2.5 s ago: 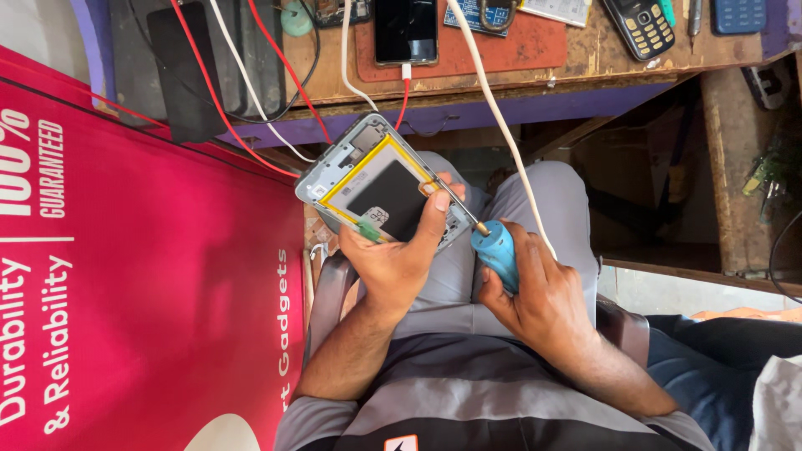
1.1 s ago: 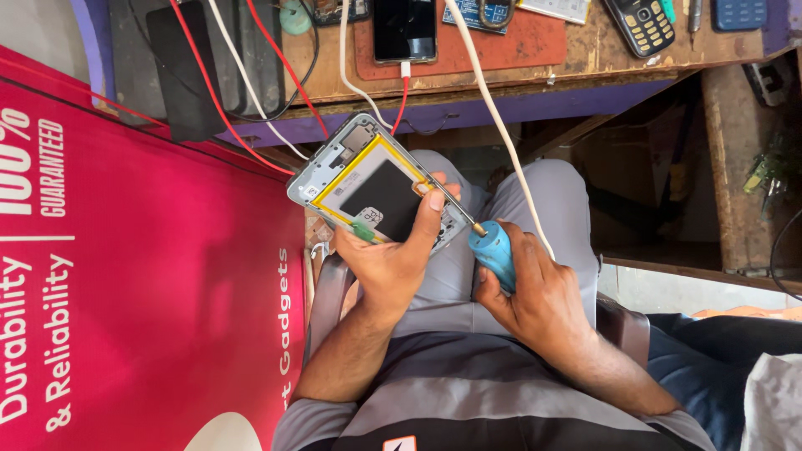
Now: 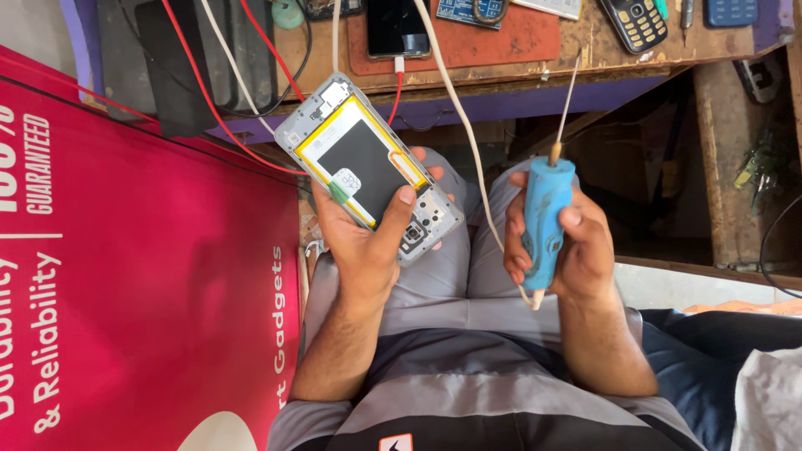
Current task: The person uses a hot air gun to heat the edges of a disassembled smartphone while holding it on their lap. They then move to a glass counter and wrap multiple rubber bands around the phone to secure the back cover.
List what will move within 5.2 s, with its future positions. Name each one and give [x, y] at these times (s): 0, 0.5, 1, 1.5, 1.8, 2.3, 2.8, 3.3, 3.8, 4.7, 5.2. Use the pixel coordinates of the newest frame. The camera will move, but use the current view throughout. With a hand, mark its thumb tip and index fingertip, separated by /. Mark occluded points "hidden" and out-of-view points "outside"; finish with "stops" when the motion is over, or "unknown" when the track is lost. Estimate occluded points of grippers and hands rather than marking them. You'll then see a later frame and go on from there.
opened smartphone with yellow-edged battery: [366, 169] [419, 232] [486, 268] [454, 247] [407, 219] [412, 198] [373, 177] [369, 177] [359, 176] [355, 174] [374, 180]
blue handheld tool with metal tip: [546, 219] [566, 183] [593, 162] [612, 181] [565, 179] [468, 253] [412, 236] [411, 228] [406, 228] [404, 224] [417, 232]
white tool power cable: [469, 132] [447, 69] outside outside outside [451, 69] [452, 105] [449, 101] [460, 87] outside outside
left hand: [410, 188]/[355, 138] [435, 243]/[439, 179] [492, 295]/[521, 250] [463, 255]/[464, 194] [417, 220]/[373, 163] [442, 254]/[439, 208] [369, 196]/[386, 205] [354, 189]/[380, 205] [349, 195]/[378, 205] [347, 184]/[373, 195] [365, 190]/[393, 197]
right hand: [573, 212]/[518, 176] [600, 172]/[560, 125] [625, 157]/[601, 102] [672, 175]/[631, 99] [540, 213]/[588, 138] [468, 299]/[470, 234] [475, 302]/[509, 237] [484, 272]/[497, 262] [477, 273]/[494, 263] [468, 272]/[486, 256] [476, 270]/[492, 258]

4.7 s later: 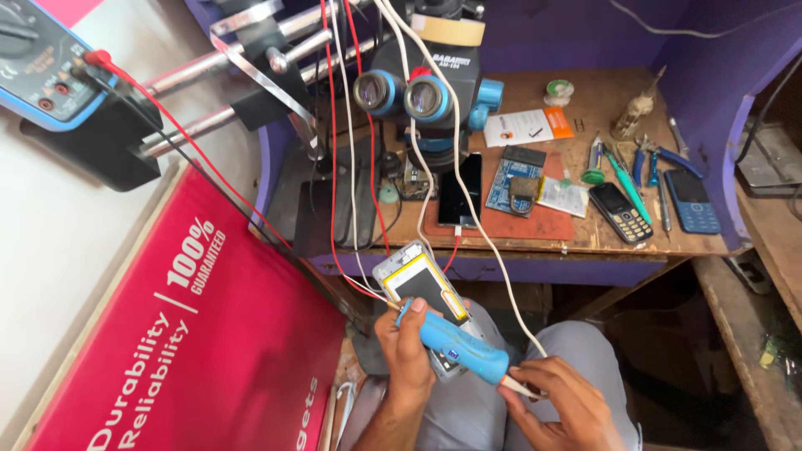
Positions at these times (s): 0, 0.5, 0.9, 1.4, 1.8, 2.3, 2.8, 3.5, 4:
opened smartphone with yellow-edged battery: [424, 298] [437, 302] [420, 294] [423, 293] [435, 298] [455, 306] [450, 320] [452, 315] [437, 305]
blue handheld tool with metal tip: [454, 341] [464, 347] [448, 334] [456, 335] [465, 341] [480, 364] [575, 362] [551, 356] [535, 360]
white tool power cable: [466, 200] [470, 200] [487, 249] [481, 242] [472, 218] [465, 192] [467, 208] [490, 239] [504, 224]
left hand: [417, 303]/[433, 317] [431, 307]/[448, 317] [404, 301]/[425, 317] [415, 304]/[435, 319] [428, 307]/[444, 316] [475, 332]/[464, 342] [443, 308]/[443, 295] [461, 307]/[441, 273] [466, 302]/[436, 276]
right hand: [503, 387]/[517, 371] [510, 392]/[523, 380] [537, 389]/[538, 380] [516, 385]/[513, 382] [520, 388]/[516, 387] [473, 404]/[491, 345] [586, 377]/[565, 335] [547, 366]/[544, 354] [527, 379]/[542, 351]

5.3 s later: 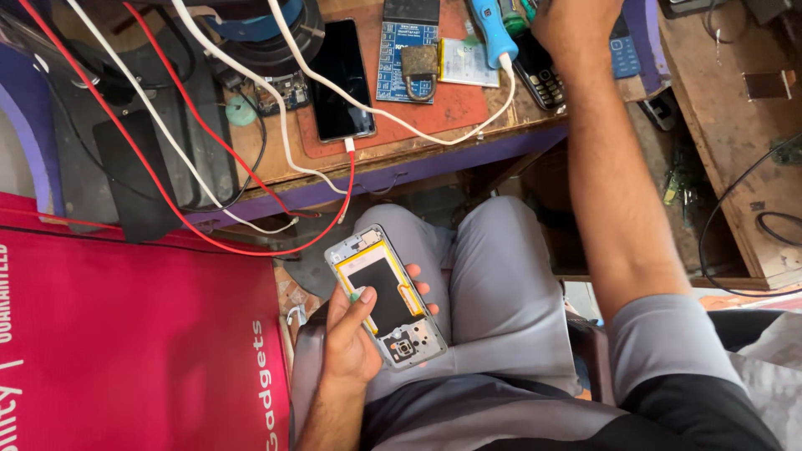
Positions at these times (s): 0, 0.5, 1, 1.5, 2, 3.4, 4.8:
opened smartphone with yellow-edged battery: [385, 296] [393, 299] [396, 304] [383, 310] [372, 317] [367, 321] [373, 322]
metal tweezers: hidden hidden [625, 137] [509, 357] [505, 361] [499, 352] [497, 351]
left hand: [370, 292]/[380, 253] [383, 292]/[387, 252] [404, 296]/[401, 265] [415, 306]/[411, 285] [407, 317]/[408, 295] [402, 320]/[404, 303] [408, 322]/[410, 305]

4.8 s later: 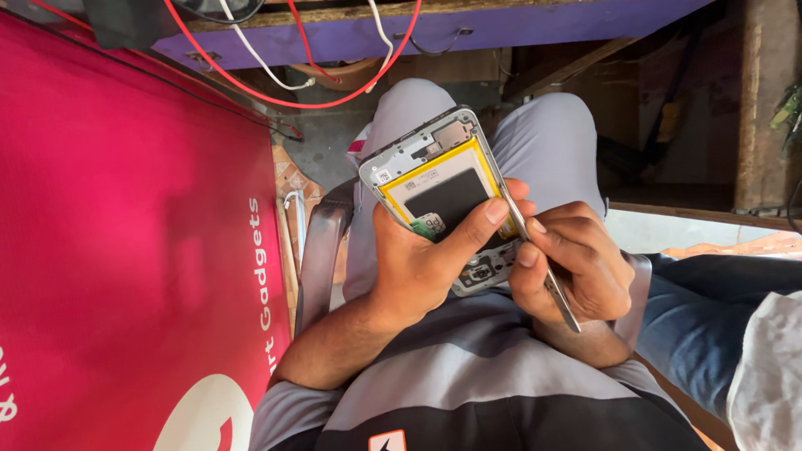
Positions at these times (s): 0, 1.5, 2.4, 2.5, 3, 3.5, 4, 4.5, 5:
opened smartphone with yellow-edged battery: [446, 200] outside hidden hidden hidden hidden hidden hidden hidden
metal tweezers: [543, 261] outside outside outside outside outside hidden hidden hidden
left hand: [496, 206]/[500, 185] outside unknown
right hand: [531, 243]/[543, 227] outside unknown

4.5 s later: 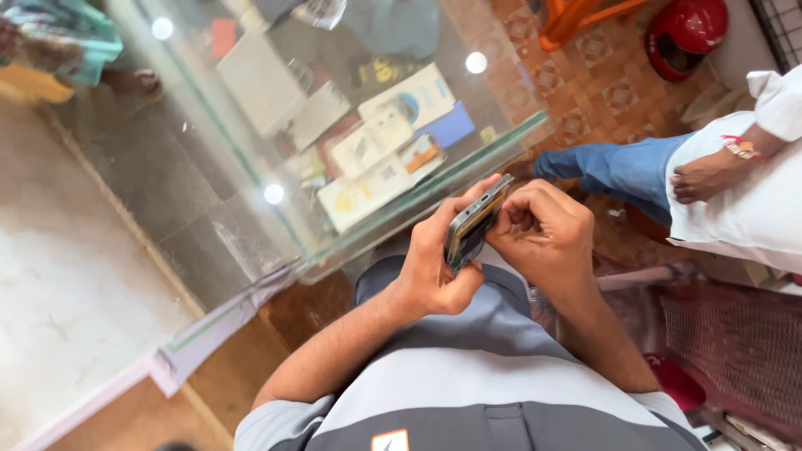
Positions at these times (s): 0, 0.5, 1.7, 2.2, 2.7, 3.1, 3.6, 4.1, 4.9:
opened smartphone with yellow-edged battery: [477, 222] [537, 16] outside outside outside outside outside outside outside
left hand: [465, 260]/[482, 201] [553, 54]/outside outside outside outside outside outside outside outside
right hand: [492, 214]/[509, 213] [546, 9]/outside outside outside outside outside outside outside outside

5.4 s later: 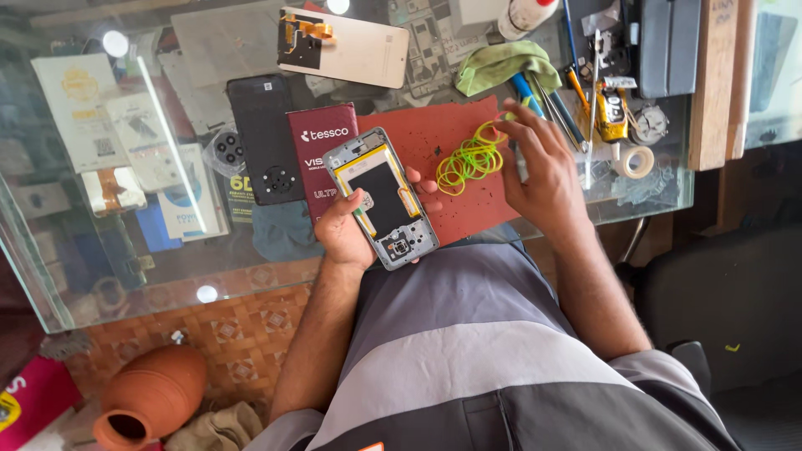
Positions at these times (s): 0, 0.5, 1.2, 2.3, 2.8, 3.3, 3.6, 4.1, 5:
opened smartphone with yellow-edged battery: [381, 199] [377, 195] [407, 211] [470, 206] [471, 216] [473, 220] [473, 217] [467, 214] [465, 206]
bunch of yellow-green rubber bands: [470, 163] [467, 156] [469, 143] stops
single yellow-green rubber band: hidden hidden [453, 177] [520, 196] [516, 202] [515, 201] [506, 201] [498, 196] [487, 198]
left hand: [354, 192]/[398, 158] [329, 157]/[382, 138] [405, 187]/[418, 162] [460, 233]/[448, 201] [464, 239]/[467, 189] [470, 240]/[466, 211] [468, 237]/[461, 215] [460, 233]/[450, 214] [454, 225]/[454, 158]
right hand: [506, 151]/[498, 125] [450, 199]/[458, 183] [466, 166]/[458, 177] [475, 241]/[496, 177] [481, 221]/[502, 195] [490, 213]/[496, 202] [501, 221]/[496, 203] [506, 208]/[484, 196] [466, 241]/[482, 175]

